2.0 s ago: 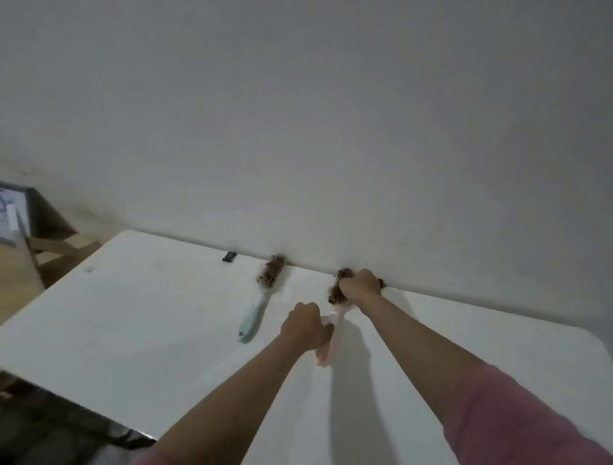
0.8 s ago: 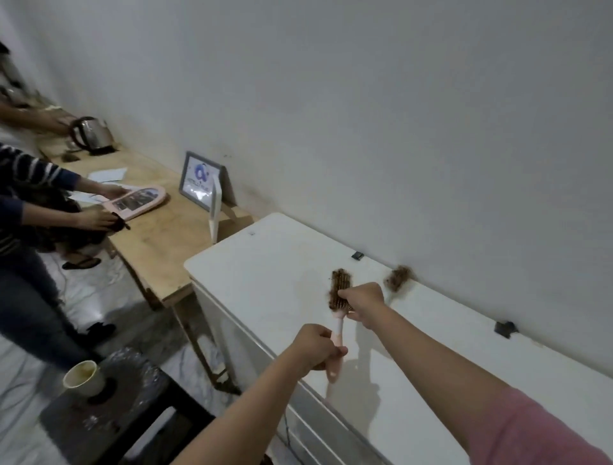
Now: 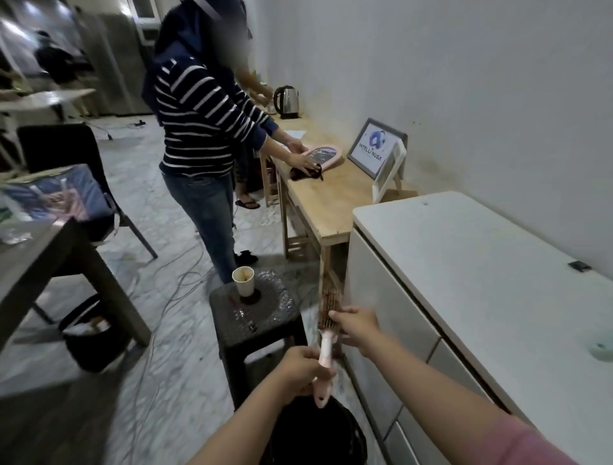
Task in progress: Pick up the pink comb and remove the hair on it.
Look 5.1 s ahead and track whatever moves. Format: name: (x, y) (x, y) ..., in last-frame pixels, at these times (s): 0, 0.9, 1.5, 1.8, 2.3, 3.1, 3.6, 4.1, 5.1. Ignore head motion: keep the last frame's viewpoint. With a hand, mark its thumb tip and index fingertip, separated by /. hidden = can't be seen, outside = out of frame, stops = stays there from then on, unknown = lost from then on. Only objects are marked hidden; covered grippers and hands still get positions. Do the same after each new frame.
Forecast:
pink hairbrush: (328, 337) (309, 437) (310, 423) (282, 402) (262, 398) (294, 402) (274, 394) (235, 401) (288, 391)
left hand: (332, 375)/(330, 366) (311, 447)/(310, 463) (315, 427)/(316, 436) (288, 409)/(292, 423) (266, 411)/(268, 422) (296, 410)/(294, 425) (277, 404)/(280, 416) (249, 415)/(248, 413) (287, 398)/(287, 424)
right hand: (327, 313)/(333, 313) (324, 418)/(325, 429) (343, 433)/(343, 440) (365, 420)/(367, 433) (361, 395)/(358, 397) (309, 388)/(309, 393) (324, 390)/(323, 399) (363, 360)/(361, 361) (305, 375)/(301, 377)

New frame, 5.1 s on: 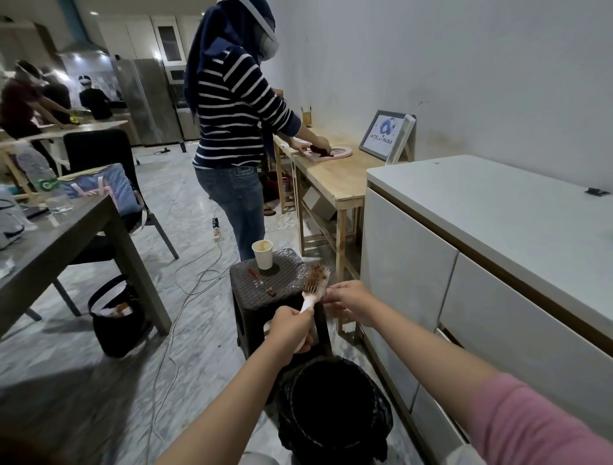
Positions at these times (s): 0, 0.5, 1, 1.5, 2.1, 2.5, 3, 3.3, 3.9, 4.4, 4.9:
pink hairbrush: (309, 298) (296, 296) (272, 304) (305, 299) (305, 297) (272, 305) (280, 302) (295, 304) (314, 305) (320, 298) (277, 301)
left hand: (309, 307)/(310, 326) (300, 305)/(303, 314) (277, 315)/(279, 327) (305, 309)/(307, 329) (306, 305)/(308, 322) (277, 313)/(279, 322) (284, 311)/(280, 321) (298, 313)/(297, 327) (319, 309)/(318, 331) (325, 305)/(325, 315) (287, 306)/(290, 313)
right hand: (326, 295)/(321, 298) (335, 280)/(330, 285) (354, 296)/(348, 293) (353, 301)/(349, 303) (331, 293)/(322, 298) (354, 286)/(347, 290) (368, 319)/(339, 303) (344, 301)/(349, 300) (334, 291)/(325, 290) (345, 294)/(333, 295) (374, 285)/(376, 281)

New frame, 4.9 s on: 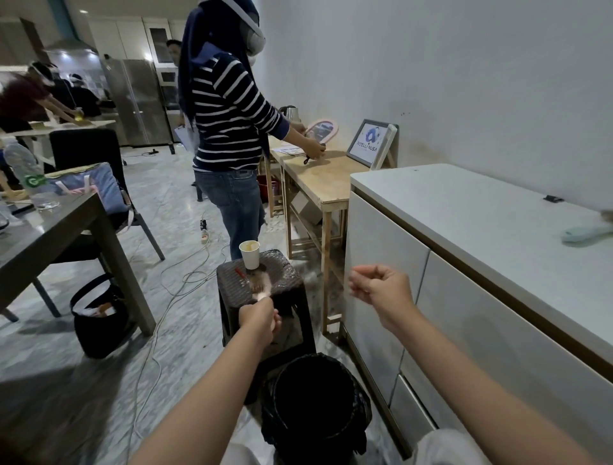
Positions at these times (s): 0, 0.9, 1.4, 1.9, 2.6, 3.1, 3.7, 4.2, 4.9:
pink hairbrush: (262, 294) (265, 295) (289, 300) (291, 303) (266, 298) (263, 296) (279, 298) (288, 306) (291, 294)
left hand: (271, 299)/(274, 306) (271, 303)/(275, 317) (289, 306)/(291, 326) (293, 310)/(293, 322) (278, 295)/(281, 304) (270, 305)/(268, 311) (282, 308)/(281, 319) (294, 316)/(297, 329) (296, 299)/(300, 314)
right hand: (351, 277)/(353, 273) (339, 308)/(333, 302) (299, 285)/(304, 296) (305, 287)/(308, 295) (350, 266)/(350, 272) (348, 280)/(347, 278) (335, 311)/(331, 309) (296, 292)/(294, 275) (312, 297)/(303, 295)

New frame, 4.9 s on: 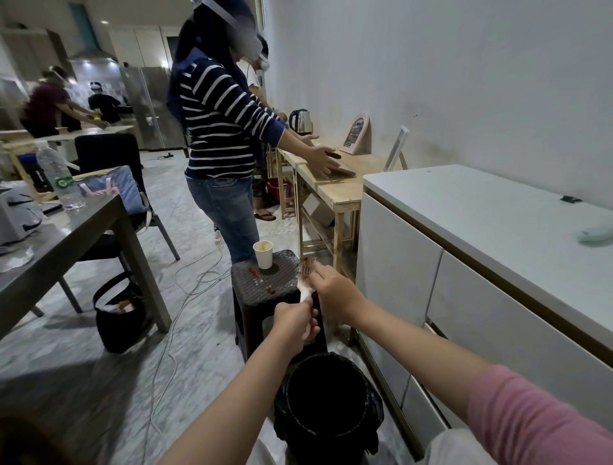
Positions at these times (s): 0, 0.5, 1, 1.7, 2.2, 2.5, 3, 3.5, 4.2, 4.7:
pink hairbrush: (306, 290) (267, 290) (286, 292) (297, 301) (313, 303) (311, 300) (309, 292) (291, 286) (284, 293) (289, 296)
left hand: (311, 295)/(315, 310) (275, 298)/(280, 297) (290, 303)/(294, 312) (301, 311)/(302, 321) (316, 316)/(315, 325) (314, 311)/(314, 326) (314, 297)/(318, 310) (297, 297)/(301, 301) (287, 305)/(293, 318) (291, 306)/(294, 318)
right hand: (326, 294)/(318, 291) (350, 280)/(343, 280) (357, 299)/(347, 300) (346, 300)/(344, 296) (313, 291)/(312, 286) (318, 292)/(317, 290) (322, 287)/(320, 289) (353, 271)/(352, 274) (362, 288)/(358, 288) (355, 313)/(346, 294)

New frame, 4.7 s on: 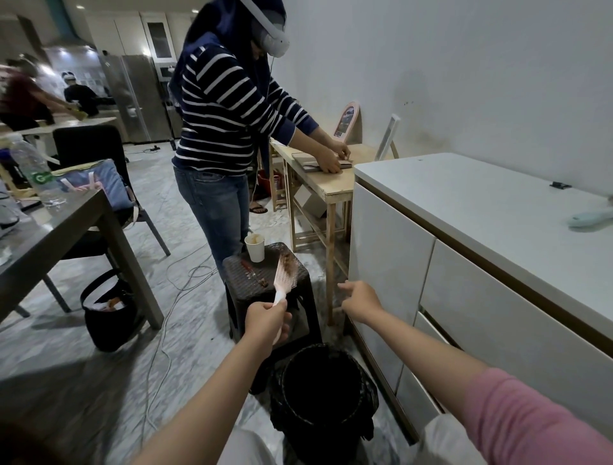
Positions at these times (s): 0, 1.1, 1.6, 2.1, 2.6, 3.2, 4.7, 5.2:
pink hairbrush: (282, 290) (285, 298) (232, 289) (223, 300) (260, 297) (290, 294) (268, 297) (291, 298)
left hand: (284, 300)/(288, 312) (287, 305)/(286, 320) (240, 298)/(245, 305) (233, 307)/(239, 315) (265, 307)/(270, 317) (292, 303)/(297, 318) (274, 306)/(277, 312) (292, 307)/(297, 318)
right hand: (349, 305)/(339, 286) (305, 287)/(297, 288) (322, 307)/(313, 314) (370, 309)/(376, 311) (342, 305)/(341, 309) (311, 276)/(316, 269) (348, 270)/(346, 269) (343, 291)/(337, 284)

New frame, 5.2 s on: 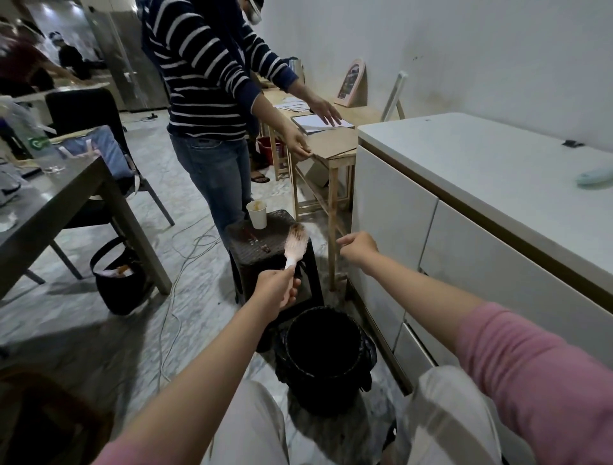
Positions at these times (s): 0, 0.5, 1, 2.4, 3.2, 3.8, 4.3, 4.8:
pink hairbrush: (292, 258) (303, 260) (299, 263) (286, 275) (306, 269) (267, 280) (271, 272) (295, 269)
left hand: (293, 267)/(298, 277) (304, 279)/(299, 273) (296, 281)/(297, 279) (284, 295)/(284, 295) (303, 287)/(303, 287) (273, 295)/(273, 296) (276, 293)/(277, 292) (292, 289)/(295, 291)
right hand: (344, 252)/(338, 245) (310, 234)/(321, 228) (323, 239)/(323, 242) (344, 263)/(336, 248) (331, 242)/(331, 246) (353, 235)/(355, 238) (348, 254)/(346, 254) (326, 256)/(330, 253)

